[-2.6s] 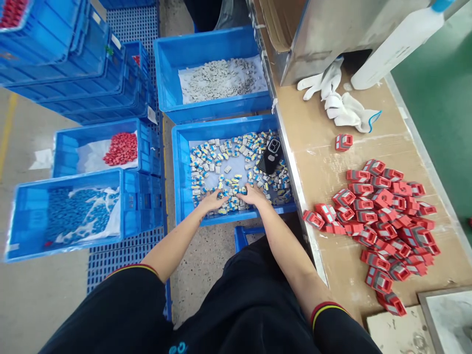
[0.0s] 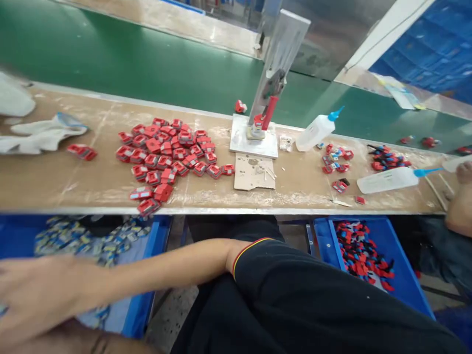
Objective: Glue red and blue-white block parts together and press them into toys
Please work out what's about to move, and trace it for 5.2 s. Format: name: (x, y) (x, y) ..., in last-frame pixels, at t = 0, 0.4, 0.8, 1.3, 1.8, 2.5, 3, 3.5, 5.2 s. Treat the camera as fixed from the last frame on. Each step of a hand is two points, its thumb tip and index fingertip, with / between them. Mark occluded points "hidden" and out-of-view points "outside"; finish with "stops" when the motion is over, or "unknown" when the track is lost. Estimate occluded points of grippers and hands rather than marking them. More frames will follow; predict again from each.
handful of blue-white block parts: hidden (73, 279) (16, 281) (339, 181) (322, 163) (325, 164) (322, 168) stops

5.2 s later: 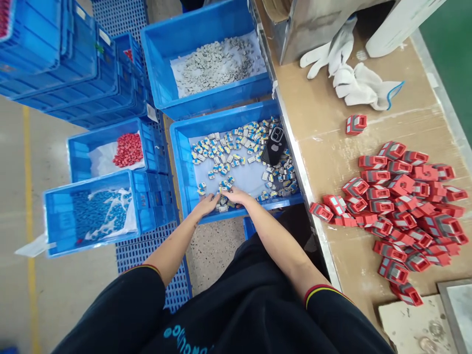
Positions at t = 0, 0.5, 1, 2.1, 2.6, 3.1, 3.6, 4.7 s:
handful of blue-white block parts: (223, 199) (224, 197) (222, 183) (314, 241) outside outside outside hidden
right hand: (216, 190)/(225, 190) (220, 181)/(223, 185) (222, 173)/(220, 171) (303, 251)/(323, 231) outside outside outside (253, 220)/(247, 213)

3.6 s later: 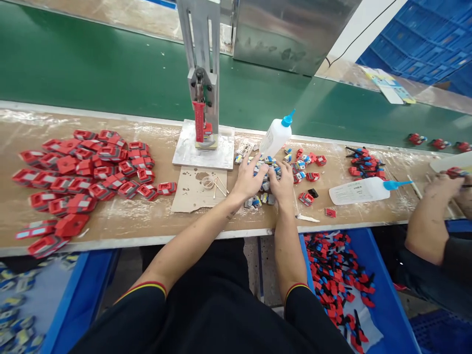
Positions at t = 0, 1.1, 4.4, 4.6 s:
handful of blue-white block parts: hidden hidden outside (236, 192)
left hand: (266, 166)/(263, 155) outside unknown
right hand: (269, 168)/(273, 161) (16, 350)/outside outside (241, 190)/(240, 180)

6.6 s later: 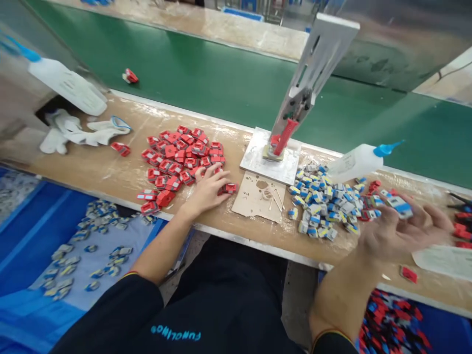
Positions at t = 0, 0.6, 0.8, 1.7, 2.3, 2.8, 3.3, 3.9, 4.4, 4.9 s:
red block part: (229, 188) (255, 200) (262, 204) (263, 206) (259, 210) (269, 221) (253, 197) (217, 177) stops
blue-white block part: (397, 204) (302, 218) (305, 224) (296, 215) (267, 213) (270, 235) (248, 210) (210, 186) stops
white glue bottle with blue nozzle: (358, 162) (358, 162) (358, 162) (358, 162) (358, 162) (358, 162) (358, 162) (374, 159) (425, 156) (411, 171)
left hand: (229, 192)/(231, 187) (259, 213)/(252, 194) (270, 217)/(262, 197) (268, 218)/(266, 200) (269, 226)/(273, 204) (269, 249)/(271, 212) (248, 213)/(243, 190) (211, 182)/(211, 172) unknown
right hand: (384, 205)/(423, 209) (295, 227)/(306, 213) (303, 235)/(308, 216) (295, 222)/(296, 207) (272, 224)/(265, 209) (275, 248)/(273, 210) (318, 222)/(337, 190) (376, 154)/(415, 151) (422, 151)/outside (410, 167)/(459, 163)

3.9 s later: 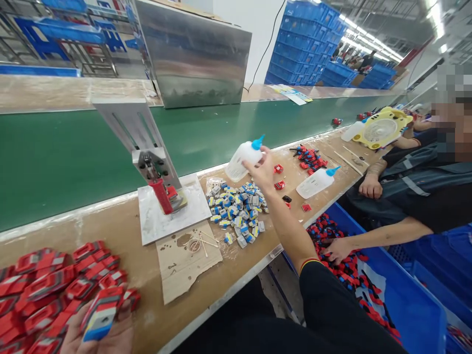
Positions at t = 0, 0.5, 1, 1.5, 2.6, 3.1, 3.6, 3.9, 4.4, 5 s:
red block part: (105, 299) (107, 298) (108, 298) (125, 279) (127, 212) (37, 73) (1, 137) (145, 198) (165, 189) (165, 192)
blue-white block part: (100, 323) (102, 320) (104, 318) (141, 286) (168, 208) (108, 97) (74, 151) (155, 204) (176, 196) hidden
white glue bottle with blue nozzle: (244, 160) (266, 140) (268, 151) stops
assembled red and blue-white toy: (171, 194) (171, 194) (171, 194) (171, 194) hidden (195, 185) (205, 162) (173, 178) stops
red press lever: (162, 196) (162, 196) (162, 196) (162, 196) (162, 203) (125, 101) (116, 97) (116, 97) (128, 163) (152, 201)
right hand: (241, 159)/(257, 145) (263, 139)/(278, 125) (266, 150)/(280, 136) (268, 162)/(279, 148) (166, 200)/(178, 188) (193, 188)/(198, 178) (208, 161)/(203, 150) (180, 118)/(179, 91) (109, 177)/(89, 145) (140, 217)/(172, 201)

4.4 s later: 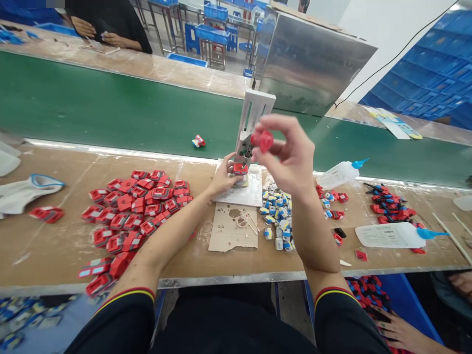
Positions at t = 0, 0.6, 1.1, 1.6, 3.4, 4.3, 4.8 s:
red press lever: (263, 141) (248, 172) (245, 175) (244, 171) stops
red block part: hidden hidden hidden hidden (179, 170) (224, 213) (227, 221)
thin glue swab: hidden hidden hidden hidden (247, 224) (250, 213) (235, 213)
left hand: (243, 178)/(237, 154) (246, 180)/(244, 168) (246, 181)/(245, 173) (244, 180)/(242, 170) (184, 173)/(175, 165) (233, 220)/(226, 204) (237, 228)/(233, 214)
right hand: (252, 145)/(253, 121) (246, 179)/(257, 179) (233, 187)/(250, 189) (233, 186)/(247, 183) (249, 218)/(246, 222) (253, 210)/(259, 214) (240, 211)/(248, 215)

